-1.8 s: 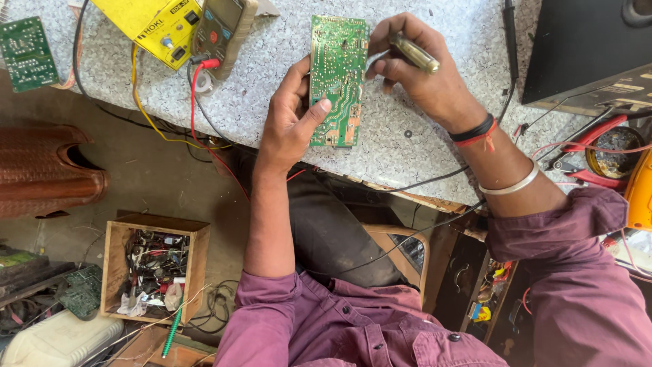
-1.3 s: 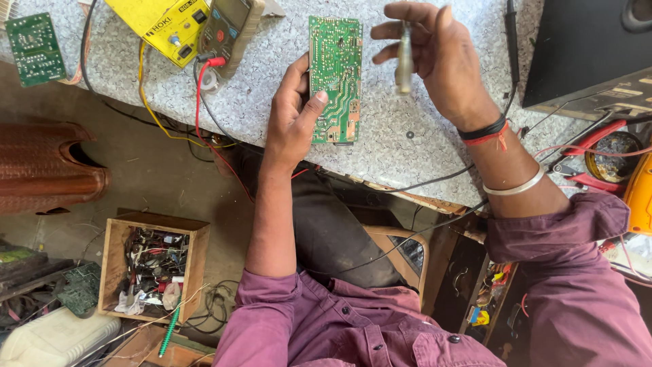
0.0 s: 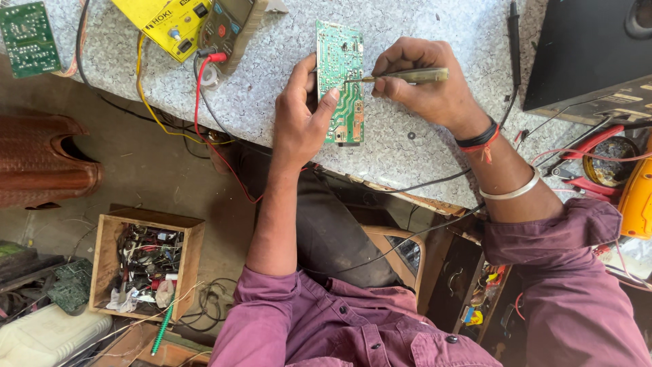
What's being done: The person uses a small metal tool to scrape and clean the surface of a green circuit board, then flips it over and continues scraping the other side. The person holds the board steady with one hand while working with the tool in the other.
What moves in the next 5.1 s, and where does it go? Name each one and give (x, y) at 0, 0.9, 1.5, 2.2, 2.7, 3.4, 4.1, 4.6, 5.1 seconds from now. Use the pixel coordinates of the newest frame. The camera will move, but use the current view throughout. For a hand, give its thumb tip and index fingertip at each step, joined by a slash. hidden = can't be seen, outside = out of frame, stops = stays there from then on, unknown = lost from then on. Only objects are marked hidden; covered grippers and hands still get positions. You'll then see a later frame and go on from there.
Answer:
long green circuit board: (340, 83) (345, 86) (343, 83) (342, 83) (341, 83) (356, 91) stops
small screwdriver with translucent handle: (403, 76) (429, 24) (402, 48) (398, 49) (448, 15) (429, 49) (428, 59) stops
left hand: (337, 90)/(325, 55) (341, 88)/(330, 57) (337, 85)/(328, 53) (336, 85)/(327, 53) (336, 84)/(325, 53) (346, 92)/(335, 62) (364, 117)/(333, 52) stops
right hand: (380, 85)/(379, 74) (427, 23)/(413, 13) (404, 46)/(399, 12) (390, 59)/(386, 40) (449, 30)/(431, 5) (391, 48)/(387, 40) (391, 69)/(384, 66) (393, 69)/(380, 73) (392, 67)/(380, 73)

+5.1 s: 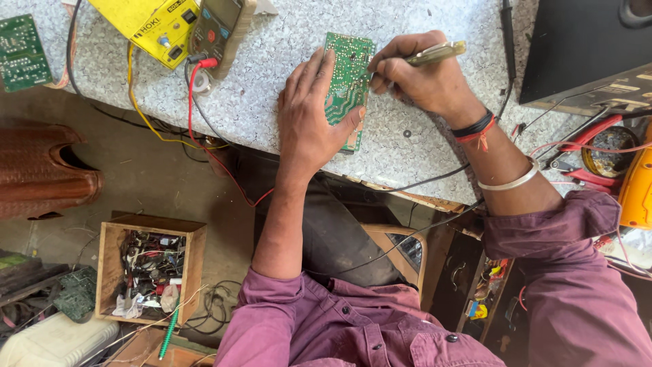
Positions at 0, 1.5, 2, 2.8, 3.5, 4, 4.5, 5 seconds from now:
small screwdriver with translucent handle: (420, 58) (414, 71) (410, 72) (395, 86) (400, 78) (408, 73) (412, 74) (411, 79)
left hand: (364, 113)/(327, 52) (366, 110)/(346, 58) (362, 111)/(342, 59) (364, 125)/(340, 63) (364, 121)/(340, 62) (368, 117)/(343, 55) stops
right hand: (385, 64)/(374, 70) (383, 76)/(374, 68) (377, 83)/(375, 69) (370, 90)/(366, 77) (372, 89)/(368, 77) (375, 82)/(375, 73) stops

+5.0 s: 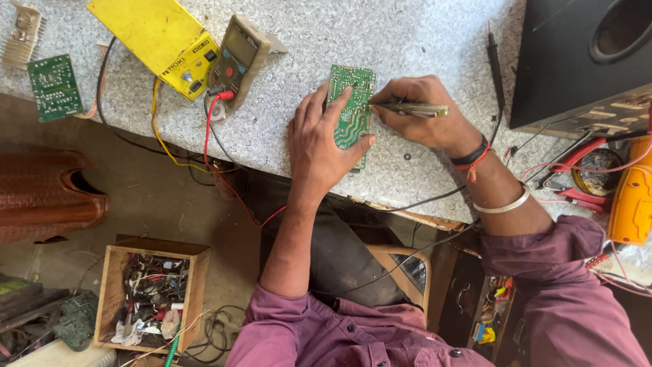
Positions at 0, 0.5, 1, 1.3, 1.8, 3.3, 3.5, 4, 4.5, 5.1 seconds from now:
small screwdriver with translucent handle: (407, 108) (406, 105) (410, 104) (406, 110) (409, 105) (404, 85) (404, 87) (405, 90) stops
left hand: (373, 140)/(347, 88) (375, 142)/(347, 90) (373, 141)/(347, 89) (373, 140)/(347, 88) (374, 141)/(346, 90) (367, 156)/(335, 84) (364, 156)/(334, 86) (363, 156)/(333, 91) (366, 154)/(343, 101) (364, 154)/(344, 103)
right hand: (376, 112)/(376, 102) (374, 111)/(374, 102) (379, 106)/(378, 97) (375, 113)/(376, 104) (379, 107)/(378, 98) (376, 81)/(370, 77) (375, 84)/(369, 81) stops

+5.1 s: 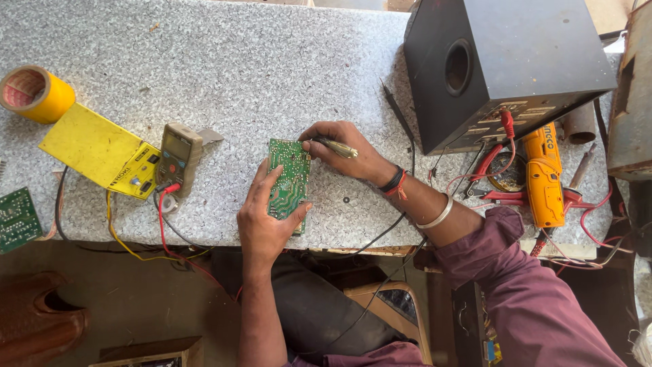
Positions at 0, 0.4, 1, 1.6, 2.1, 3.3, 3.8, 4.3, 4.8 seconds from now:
small screwdriver with translucent handle: (332, 146) (331, 146) (330, 147) (325, 150) (333, 138) (321, 146) (333, 137) (323, 117) (336, 124)
left hand: (310, 206)/(279, 167) (311, 206)/(281, 168) (311, 205)/(282, 169) (300, 198)/(271, 162) (280, 202)/(255, 159) (291, 189)/(258, 159) (295, 189)/(262, 159) (293, 189)/(266, 161) (297, 186)/(268, 162)
right hand: (305, 147)/(301, 142) (305, 147)/(301, 141) (304, 149)/(299, 141) (303, 153)/(299, 141) (303, 144)/(296, 137) (308, 162)/(289, 135) (321, 138)/(309, 106) (344, 100)/(329, 77) (323, 124)/(315, 116)

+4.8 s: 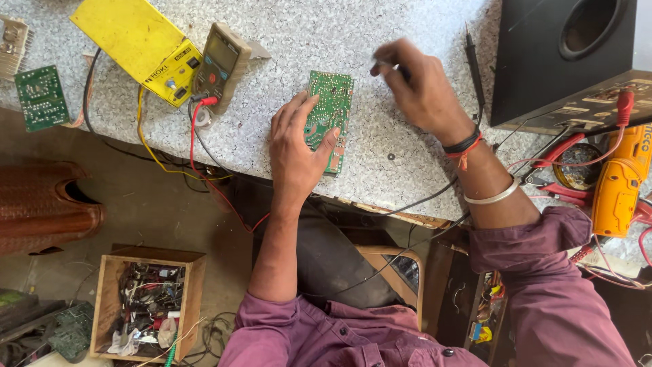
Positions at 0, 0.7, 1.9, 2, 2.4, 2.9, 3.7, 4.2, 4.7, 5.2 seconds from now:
long green circuit board: (327, 122) (329, 123) (318, 110) stops
small screwdriver with translucent handle: (399, 70) (386, 89) (372, 94) (373, 97) (372, 102) (363, 110) (362, 111) (360, 109) (359, 110) (358, 116)
left hand: (339, 131)/(314, 98) (342, 135)/(305, 85) (314, 125)/(291, 80) (312, 124)/(292, 81) (312, 125)/(295, 82) stops
right hand: (385, 67)/(378, 55) (369, 90)/(363, 71) (361, 98)/(347, 86) (360, 103)/(345, 90) (356, 105)/(344, 99) (356, 113)/(337, 106) (356, 114)/(335, 105) (354, 110)/(338, 102) (350, 109)/(335, 103) (352, 115)/(335, 107)

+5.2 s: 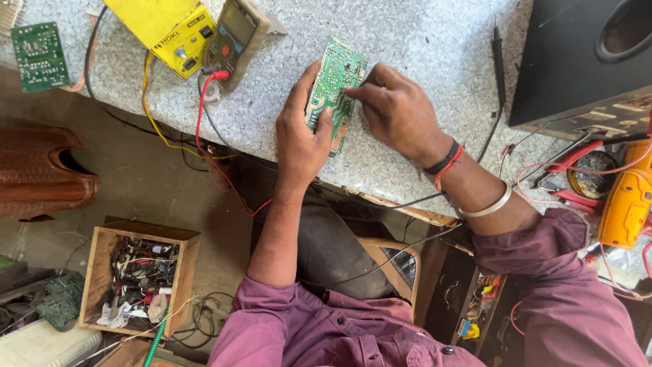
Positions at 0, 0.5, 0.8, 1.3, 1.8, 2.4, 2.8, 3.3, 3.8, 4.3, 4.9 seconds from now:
long green circuit board: (335, 96) (335, 96) (335, 96) (334, 97) (335, 96) (335, 96) (336, 96) (336, 99) (337, 98) (337, 99) (345, 122)
small screwdriver with translucent handle: (372, 105) (370, 106) (371, 102) (373, 103) (371, 106) (375, 100) (374, 101) (377, 93) (378, 110) (393, 89) (378, 91)
left hand: (326, 110)/(316, 64) (326, 110)/(314, 63) (326, 111)/(314, 63) (326, 111)/(314, 65) (326, 111)/(314, 64) (327, 111)/(316, 64) (327, 111)/(316, 63) (328, 113)/(317, 64) (328, 111)/(317, 64) (334, 115)/(310, 60) (343, 128)/(312, 64)
right hand: (366, 103)/(350, 93) (363, 103)/(348, 95) (364, 97)/(351, 90) (363, 99)/(350, 90) (365, 100)/(350, 94) (365, 98)/(352, 91) (366, 98)/(353, 90) (369, 93)/(356, 80) (371, 115)/(346, 92) (377, 78)/(365, 64) (365, 94)/(361, 77)

